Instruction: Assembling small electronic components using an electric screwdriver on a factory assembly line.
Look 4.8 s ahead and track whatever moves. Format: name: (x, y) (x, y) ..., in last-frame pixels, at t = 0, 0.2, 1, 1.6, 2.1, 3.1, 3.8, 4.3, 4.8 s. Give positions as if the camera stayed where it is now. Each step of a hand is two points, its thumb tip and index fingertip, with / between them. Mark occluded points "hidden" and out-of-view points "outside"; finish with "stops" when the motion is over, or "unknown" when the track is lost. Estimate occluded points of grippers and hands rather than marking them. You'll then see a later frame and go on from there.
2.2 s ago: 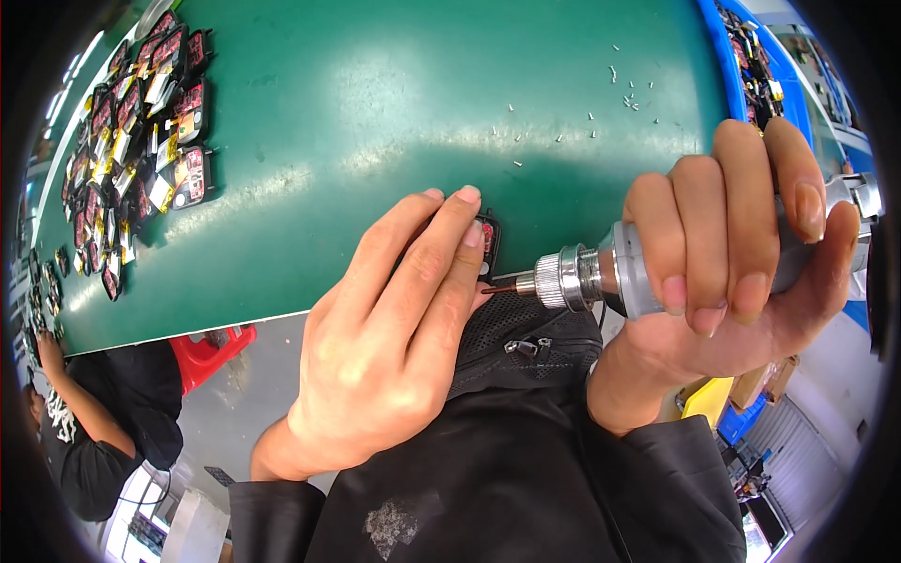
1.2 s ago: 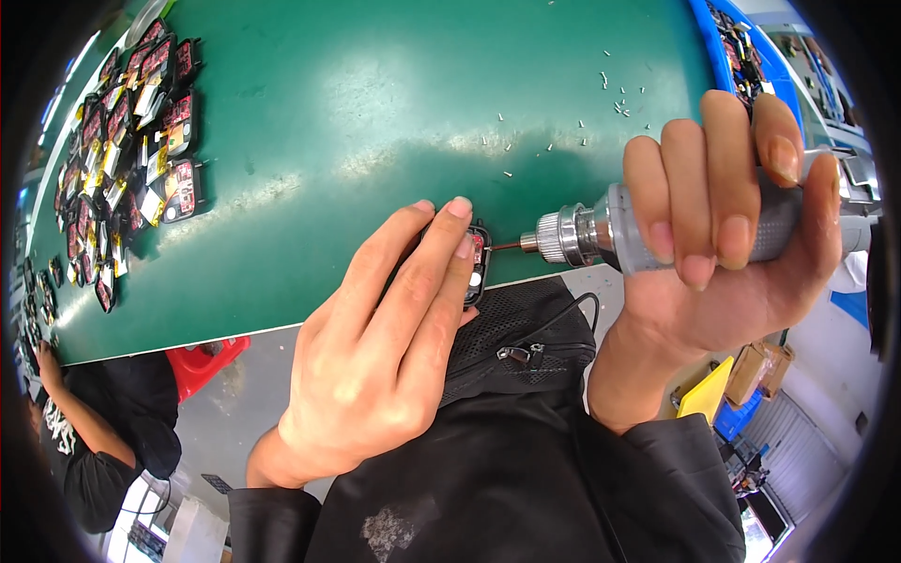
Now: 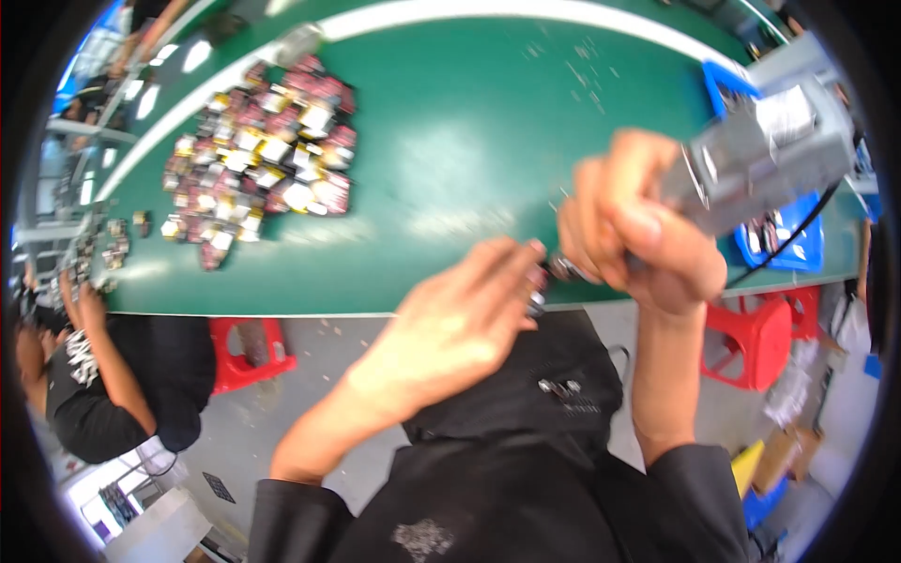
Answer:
grey electric screwdriver: (690, 190) (712, 224) (705, 252) (709, 256) (716, 293) (712, 272) (683, 268) (684, 277) (637, 316)
small black and red electronic module: hidden outside outside outside outside outside (312, 16) (522, 218) (530, 245)
tiny silver screw: hidden hidden hidden hidden (575, 308) (564, 284) (549, 296) (553, 305) (503, 367)
left hand: (514, 325)/(531, 275) (508, 319)/(521, 274) (507, 71)/(510, 56) (476, 87)/(463, 88) (534, 285)/(539, 321) (449, 202)/(472, 197) (315, 25)/(302, 22) (471, 248)/(511, 206) (502, 260)/(527, 230)
right hand: (632, 214)/(617, 225) (689, 244)/(664, 242) (699, 243)/(680, 255) (703, 248)/(684, 260) (785, 262)/(767, 270) (769, 247)/(749, 254) (686, 249)/(670, 257) (692, 253)/(678, 263) (629, 308)/(612, 323)

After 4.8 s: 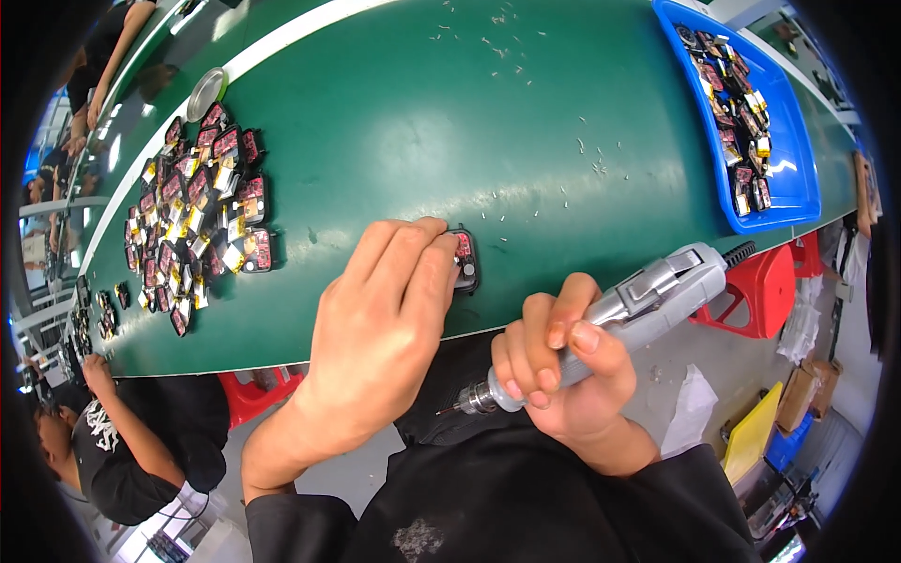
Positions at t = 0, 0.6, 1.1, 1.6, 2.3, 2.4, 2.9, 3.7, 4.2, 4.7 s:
grey electric screwdriver: (598, 331) (589, 333) (659, 278) (633, 262) (656, 299) (649, 305) (648, 315) (663, 316) (646, 309) (667, 286)
small black and red electronic module: (458, 260) (498, 300) (497, 313) (501, 313) (507, 308) (507, 308) (506, 310) stops
tiny silver screw: (438, 412) (475, 358) (506, 310) (495, 290) (499, 324) (496, 326) (495, 334) (499, 343) (493, 339) (509, 319)
left hand: (437, 276)/(454, 241) (471, 330)/(479, 289) (462, 344)/(471, 303) (470, 339)/(475, 301) (487, 349)/(485, 306) (484, 345)/(485, 305) (480, 343)/(488, 301) (474, 343)/(487, 299) (476, 344)/(486, 300) (489, 359)/(489, 301)
right hand: (585, 324)/(567, 341) (548, 339)/(544, 341) (782, 233)/(730, 259) (738, 206)/(691, 234) (754, 331)/(734, 297) (749, 343)/(730, 303) (737, 352)/(732, 313) (747, 359)/(742, 305) (742, 321)/(724, 291) (774, 298)/(754, 262)

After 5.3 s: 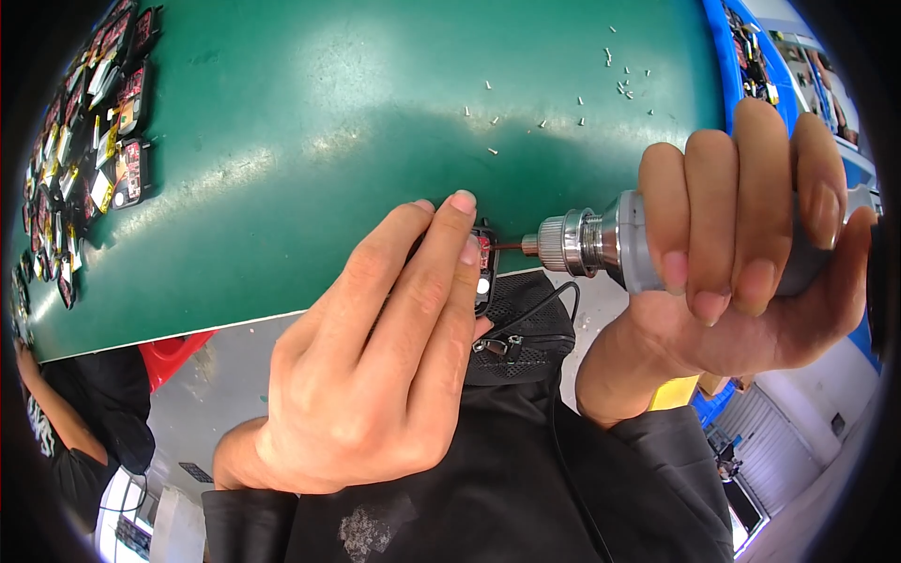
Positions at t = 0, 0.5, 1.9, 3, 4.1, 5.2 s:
grey electric screwdriver: (711, 242) (756, 275) (726, 217) (760, 326) (715, 221) (686, 236)
small black and red electronic module: (479, 269) (461, 259) hidden hidden hidden hidden
tiny silver screw: hidden hidden hidden (512, 408) (503, 249) (461, 309)
left hand: (446, 324)/(459, 248) (437, 304)/(447, 240) outside (429, 332)/(439, 324) unknown

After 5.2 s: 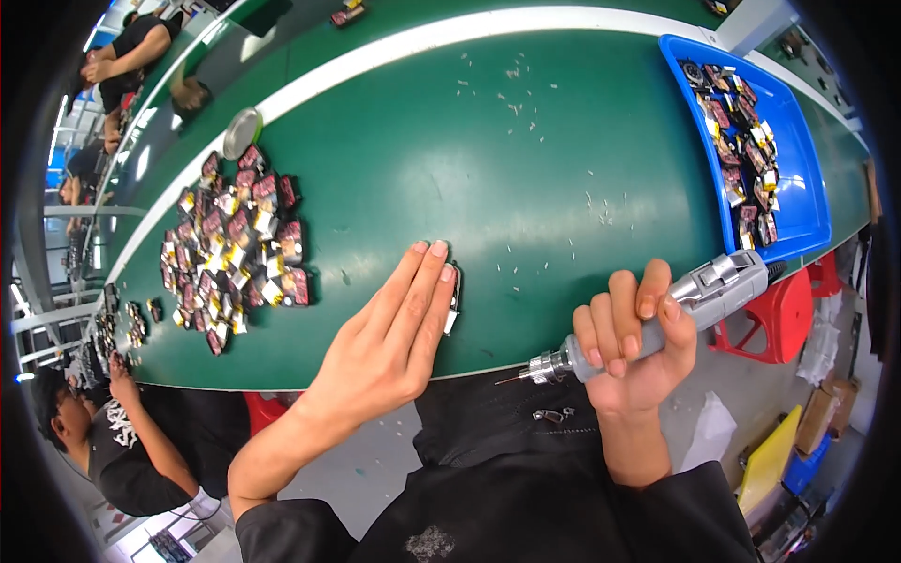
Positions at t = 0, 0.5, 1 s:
grey electric screwdriver: (645, 327) (572, 391) (567, 389)
small black and red electronic module: (449, 294) (463, 336) (496, 353)
tiny silver screw: (497, 383) (446, 454) hidden
left hand: (413, 315)/(440, 270) (445, 349)/(448, 318) (474, 363)/(480, 341)
right hand: (671, 297)/(652, 314) (550, 391)/(537, 402) (536, 387)/(530, 393)

